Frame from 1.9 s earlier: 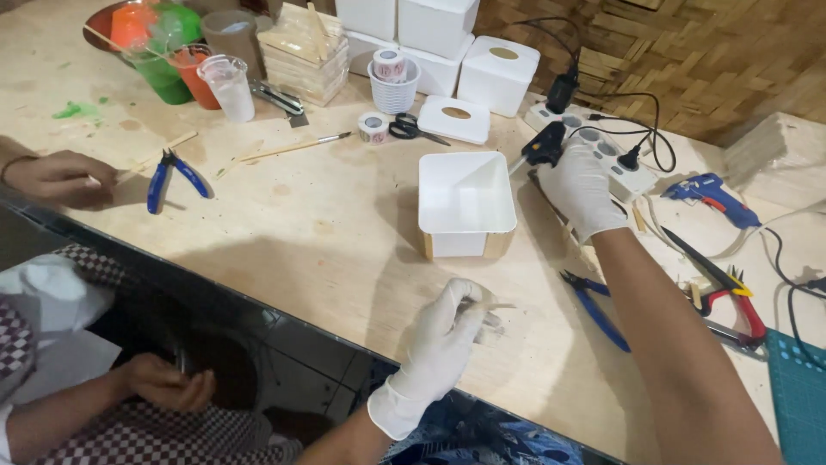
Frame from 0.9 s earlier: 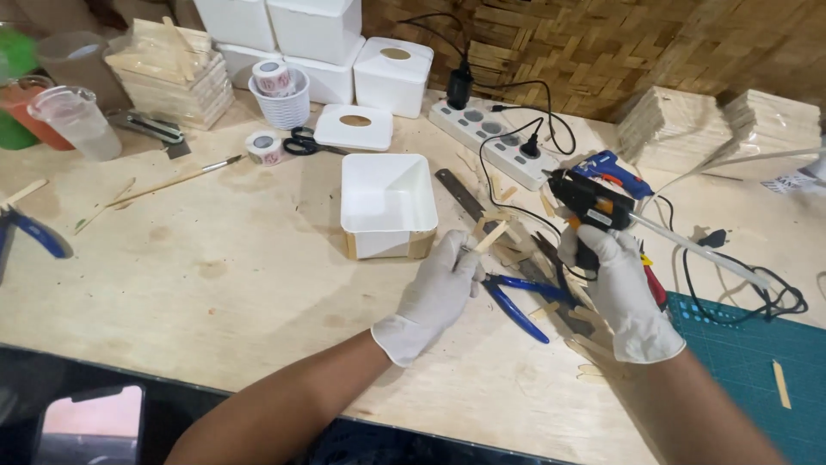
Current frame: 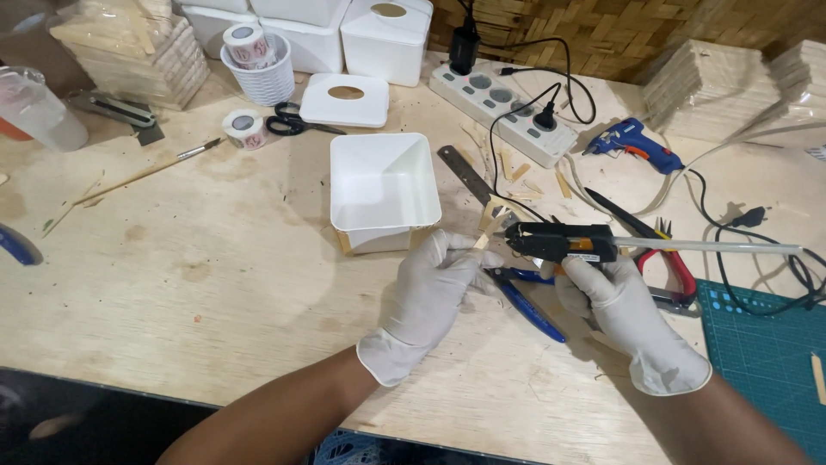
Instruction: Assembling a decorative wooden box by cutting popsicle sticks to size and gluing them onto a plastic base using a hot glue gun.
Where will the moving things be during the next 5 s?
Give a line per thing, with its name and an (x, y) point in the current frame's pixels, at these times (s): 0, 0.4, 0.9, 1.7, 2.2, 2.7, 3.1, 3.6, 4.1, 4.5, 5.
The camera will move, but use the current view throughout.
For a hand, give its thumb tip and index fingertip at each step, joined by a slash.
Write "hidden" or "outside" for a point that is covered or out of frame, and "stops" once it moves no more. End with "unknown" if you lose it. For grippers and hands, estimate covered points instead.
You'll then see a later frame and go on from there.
black hot glue gun: (568, 243) (567, 245) (567, 244) (561, 250) (544, 227) (467, 172) (439, 149) (452, 169) stops
short cut popsicle stick: (488, 234) (491, 235) (489, 238) (489, 240) (470, 228) (341, 242) (347, 245) (403, 245) (454, 260) (494, 264) (405, 275)
white plastic box partly covered with sticks: (385, 191) (385, 191) (385, 191) (385, 191) (385, 191) (385, 191) (385, 191) (385, 191) (385, 191) (401, 198) (400, 228)
left hand: (487, 256)/(482, 246) (485, 259)/(483, 250) (485, 260)/(485, 251) (488, 263)/(486, 254) (467, 261)/(461, 252) (344, 280)/(332, 260) (371, 280)/(358, 261) (414, 267)/(405, 262) (418, 272)/(425, 235) (402, 237)/(399, 224) (381, 239)/(383, 268)
right hand: (559, 259)/(564, 276) (557, 259)/(560, 276) (557, 263)/(558, 280) (551, 273)/(553, 274) (542, 250)/(551, 244) (480, 208)/(490, 174) (451, 171)/(450, 139) (434, 266)/(419, 270) (464, 285)/(454, 295) (501, 280)/(502, 297) (428, 288)/(432, 291)

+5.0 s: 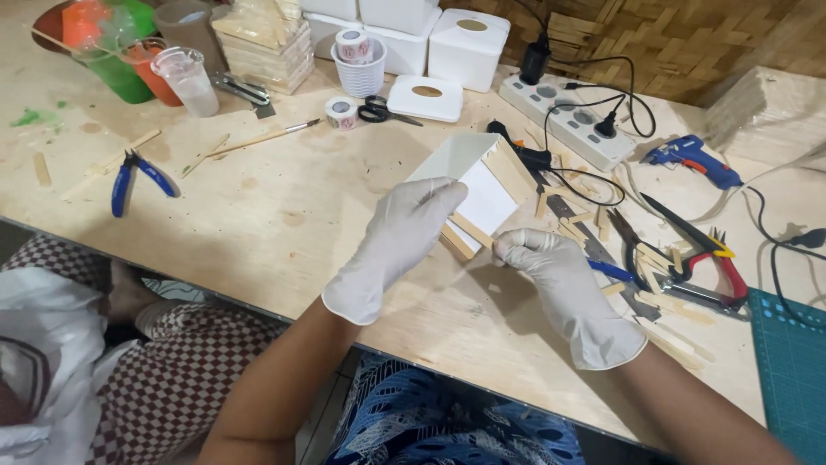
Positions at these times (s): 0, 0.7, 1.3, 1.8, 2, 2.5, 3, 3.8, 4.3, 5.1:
short cut popsicle stick: (471, 230) (454, 235) (462, 240) (457, 243) (451, 244) (446, 252) (448, 252) hidden hidden hidden
white plastic box partly covered with sticks: (471, 191) (467, 194) (472, 198) (473, 202) (468, 202) (461, 206) (468, 205) (453, 169) (430, 168) (421, 163)
left hand: (460, 190)/(457, 217) (444, 196)/(445, 206) (455, 227)/(467, 228) (446, 235)/(463, 231) (446, 251)/(461, 233) (457, 253)/(469, 230) (452, 251)/(465, 234) (434, 230)/(437, 207) (392, 218)/(411, 188) (402, 206)/(406, 182)
right hand: (490, 243)/(493, 247) (468, 246)/(478, 256) (468, 251)/(485, 259) (463, 256)/(481, 248) (468, 256)/(482, 250) (463, 260)/(479, 249) (459, 264)/(483, 249) (473, 264)/(487, 254) (563, 217)/(571, 221) (656, 175)/(648, 181)

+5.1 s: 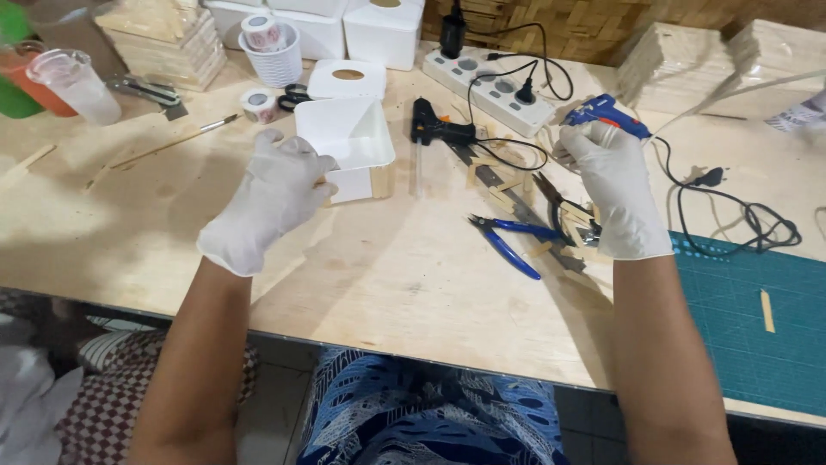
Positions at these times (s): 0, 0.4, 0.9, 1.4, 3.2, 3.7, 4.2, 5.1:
full-length popsicle stick: hidden hidden hidden hidden hidden hidden outside (448, 247)
left hand: (332, 195)/(333, 169) (456, 228)/(475, 203) (468, 234)/(488, 215) (448, 213)/(463, 209) (237, 30)/(232, 19) (200, 23)/(167, 21) (256, 44)/(267, 41) (434, 278)/(447, 277)
right hand: (563, 135)/(558, 141) (588, 123)/(585, 131) (606, 217)/(605, 210) (576, 249)/(580, 241) unknown

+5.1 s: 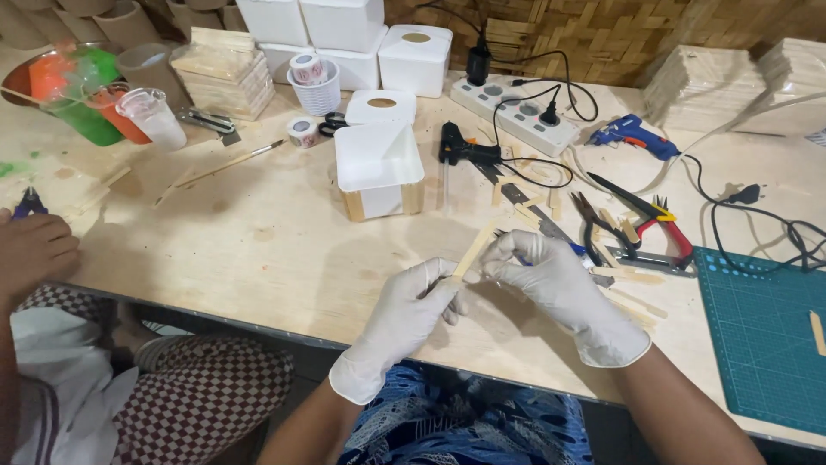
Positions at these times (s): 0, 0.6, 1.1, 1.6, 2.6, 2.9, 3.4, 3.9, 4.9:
white plastic box partly covered with sticks: (379, 169) (379, 169) (379, 169) (379, 169) (387, 172) (438, 207) (449, 243) (449, 250) (441, 246)
full-length popsicle stick: (472, 254) (402, 237) (411, 261) (414, 284) (522, 316) (507, 287) (459, 278) (452, 297) (453, 296)
left hand: (459, 284)/(472, 283) (386, 266)/(409, 265) (412, 285)/(428, 274) (409, 310)/(422, 317) (386, 195)/(373, 200) (423, 208)/(423, 226) (417, 226)/(435, 263) (423, 258)/(450, 242) (432, 268)/(441, 271)
right hand: (475, 270)/(480, 259) (509, 325)/(499, 340) (514, 367)/(507, 341) (570, 304)/(574, 283) (524, 335)/(517, 341) (537, 310)/(532, 319) (492, 303)/(495, 294) (477, 319)/(480, 312) (478, 316)/(484, 303)

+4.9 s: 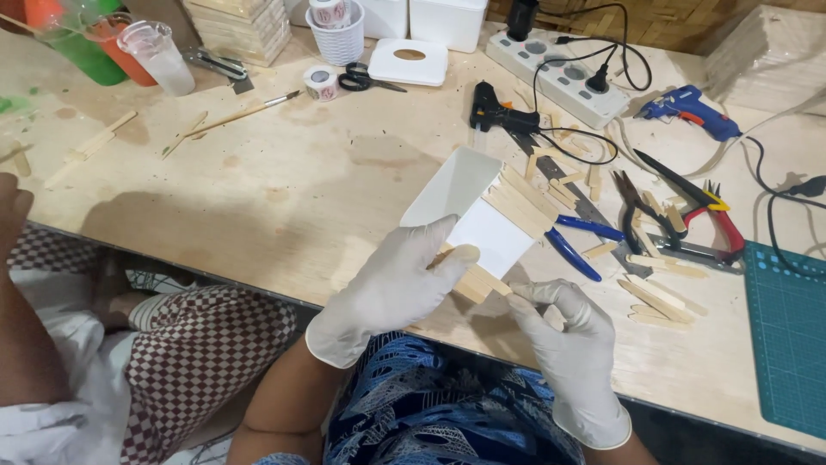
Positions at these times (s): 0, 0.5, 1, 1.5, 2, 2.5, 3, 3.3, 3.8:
white plastic box partly covered with sticks: (478, 221) (415, 193) (413, 189) (395, 188) (394, 191) (400, 193) stops
full-length popsicle stick: (488, 278) (456, 225) (462, 225) (449, 222) (448, 237) (443, 252) stops
blue-handled cutters: (577, 240) (577, 240) (561, 230) (551, 258) (484, 269) (489, 273) (492, 276) stops
left hand: (471, 248)/(478, 250) (407, 214)/(410, 185) (407, 235)/(393, 200) (394, 241)/(376, 199) (400, 254)/(380, 209) (406, 263)/(388, 217) stops
right hand: (511, 300)/(519, 287) (566, 263)/(599, 216) (556, 264)/(590, 220) (565, 287)/(549, 285) (489, 295)/(491, 254) (489, 295)/(498, 258) (488, 297)/(493, 269) stops

